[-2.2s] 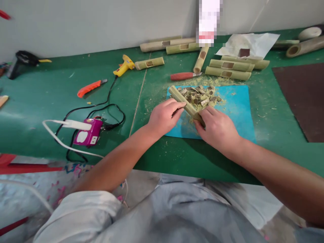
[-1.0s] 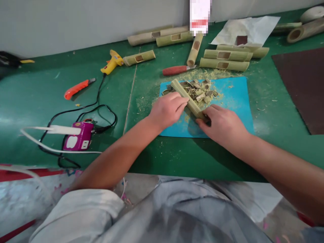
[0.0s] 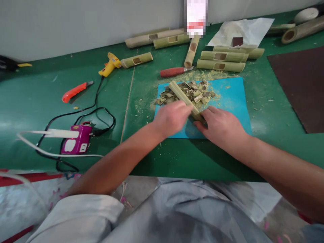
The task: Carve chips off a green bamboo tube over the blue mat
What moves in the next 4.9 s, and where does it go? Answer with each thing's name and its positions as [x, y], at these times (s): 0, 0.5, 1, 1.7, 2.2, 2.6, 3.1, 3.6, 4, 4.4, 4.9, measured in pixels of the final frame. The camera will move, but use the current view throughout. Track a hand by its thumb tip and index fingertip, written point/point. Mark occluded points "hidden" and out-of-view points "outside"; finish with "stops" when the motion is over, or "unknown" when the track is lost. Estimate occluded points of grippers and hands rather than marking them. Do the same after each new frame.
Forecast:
small folded piece of brown sandpaper: hidden hidden hidden hidden hidden [171, 102] [161, 138] [181, 160] [142, 133] [135, 110] [168, 94]
left hand: [190, 111]/[191, 110] [190, 111]/[192, 107] [189, 108]/[190, 106] [188, 110]/[189, 109] [188, 109]/[187, 111] [181, 103]/[183, 102] [167, 135]/[171, 134] [180, 161]/[185, 159] [143, 135]/[146, 132] [135, 114]/[137, 110] [171, 97]/[169, 96]

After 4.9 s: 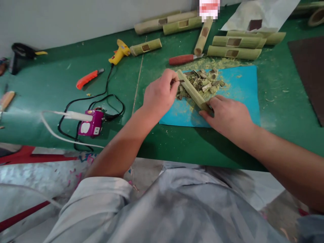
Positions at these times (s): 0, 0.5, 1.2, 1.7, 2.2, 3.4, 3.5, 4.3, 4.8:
green bamboo tube with rectangular slot: [194, 93] [187, 99] [188, 105] [187, 104] [188, 106] [188, 107] [187, 105] [189, 106] [186, 104]
small folded piece of brown sandpaper: [177, 81] [170, 79] [168, 99] [161, 94] [163, 96] hidden hidden hidden hidden
left hand: [179, 84]/[178, 83] [174, 80]/[174, 78] [172, 96]/[174, 95] [173, 97]/[174, 99] [175, 97]/[175, 100] [189, 108]/[189, 108] [190, 111]/[191, 111] [181, 102]/[183, 101] [186, 106]/[186, 107]
right hand: [204, 112]/[210, 111] [203, 114]/[205, 115] [202, 117]/[205, 117] stops

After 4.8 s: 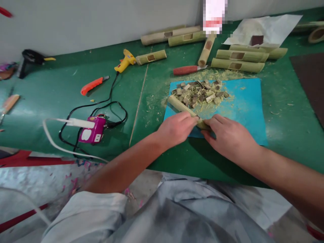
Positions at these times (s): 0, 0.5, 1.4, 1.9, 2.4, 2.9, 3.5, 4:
left hand: [190, 116]/[190, 116] [187, 114]/[188, 113] [177, 103]/[179, 102] [183, 111]/[185, 108] [181, 109]/[183, 107] [187, 113]/[189, 112] [185, 113]/[187, 111] [181, 106]/[182, 105]

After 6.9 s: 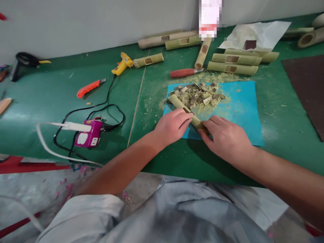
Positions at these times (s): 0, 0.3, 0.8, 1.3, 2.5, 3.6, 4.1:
green bamboo tube with rectangular slot: [190, 113] [189, 114] [190, 115] [190, 116] [191, 115] [187, 122] [193, 123]
left hand: [192, 121]/[194, 118] [193, 123]/[196, 119] [194, 125]/[196, 121] [193, 124]/[196, 121] [195, 126]/[198, 120] [159, 92]/[164, 91] [154, 90]/[161, 90]
right hand: [202, 129]/[206, 132] [201, 130]/[206, 133] [201, 131]/[207, 133] [202, 131]/[207, 133] [202, 130]/[207, 133] [174, 118]/[179, 108] [175, 104]/[175, 102]

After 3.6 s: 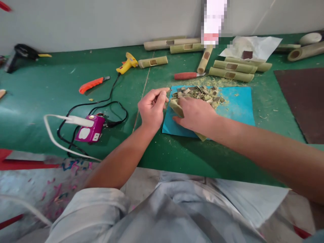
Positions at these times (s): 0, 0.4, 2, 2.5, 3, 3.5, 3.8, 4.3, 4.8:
green bamboo tube with rectangular slot: [188, 122] [194, 122] hidden [252, 67] [259, 74] [213, 108] [213, 115] [206, 122] [203, 124]
small folded piece of brown sandpaper: [168, 90] [166, 89] [175, 104] [176, 106] [176, 104] [177, 100] [179, 104] [179, 114] [177, 113]
left hand: [165, 91]/[168, 90] [160, 89]/[166, 89] [182, 103]/[186, 100] [184, 104]/[187, 101] [183, 103]/[186, 99] [183, 104]/[184, 96] [183, 106]/[185, 100] [186, 112]/[189, 110] [184, 110]/[187, 108]
right hand: [176, 117]/[181, 108] [178, 103]/[178, 102] unknown

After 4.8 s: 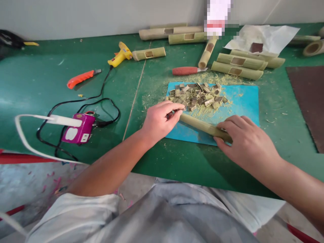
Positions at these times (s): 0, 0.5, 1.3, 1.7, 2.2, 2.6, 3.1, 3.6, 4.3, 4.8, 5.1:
green bamboo tube with rectangular slot: [202, 126] [198, 120] [199, 124] stops
small folded piece of brown sandpaper: [173, 113] [171, 112] [174, 115] [175, 116] [174, 117] [173, 116] [173, 114] [180, 111] [176, 109] [176, 111] [174, 113]
left hand: [181, 111]/[185, 108] [180, 111]/[182, 107] [184, 116]/[186, 112] [187, 118]/[189, 114] [184, 117]/[186, 112] [180, 114]/[185, 110] [178, 114]/[186, 112] [185, 114]/[189, 108] [181, 111]/[182, 107] [183, 113]/[184, 111] [183, 113]/[182, 114]
right hand: [217, 134]/[218, 130] [211, 130]/[215, 130] [206, 134]/[210, 133] stops

